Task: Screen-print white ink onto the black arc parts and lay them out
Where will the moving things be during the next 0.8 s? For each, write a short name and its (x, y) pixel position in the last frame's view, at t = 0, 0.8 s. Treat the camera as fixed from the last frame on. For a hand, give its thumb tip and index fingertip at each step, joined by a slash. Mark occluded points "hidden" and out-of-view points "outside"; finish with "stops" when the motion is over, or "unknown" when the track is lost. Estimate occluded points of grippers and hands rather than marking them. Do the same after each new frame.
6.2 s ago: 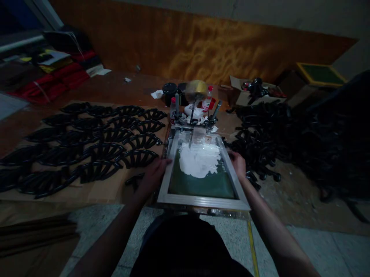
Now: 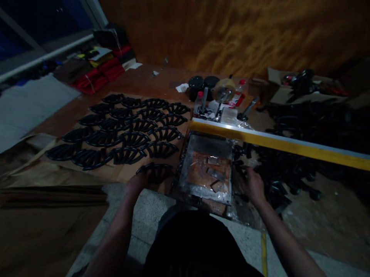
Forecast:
aluminium screen-printing frame: (251, 137) (222, 171)
right hand: (239, 175)/(238, 169) (250, 152)/(248, 146)

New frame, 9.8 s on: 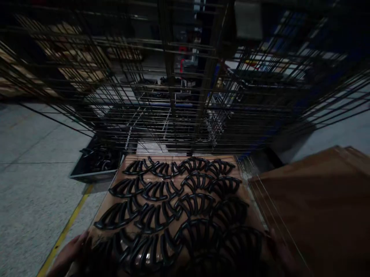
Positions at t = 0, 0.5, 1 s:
wire drying rack shelf: (185, 123) (185, 123) (191, 103)

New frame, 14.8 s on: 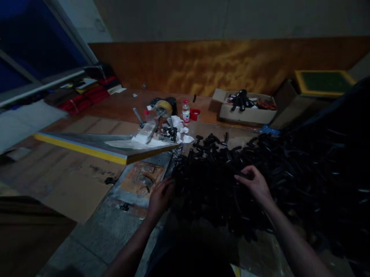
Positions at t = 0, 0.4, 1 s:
black arc part: (244, 175) (153, 179) (137, 170)
left hand: (171, 185)/(174, 181) (110, 182)/(115, 179) (86, 147)/(97, 145)
right hand: (235, 173)/(240, 172) (152, 180)/(159, 178) (134, 177)/(137, 166)

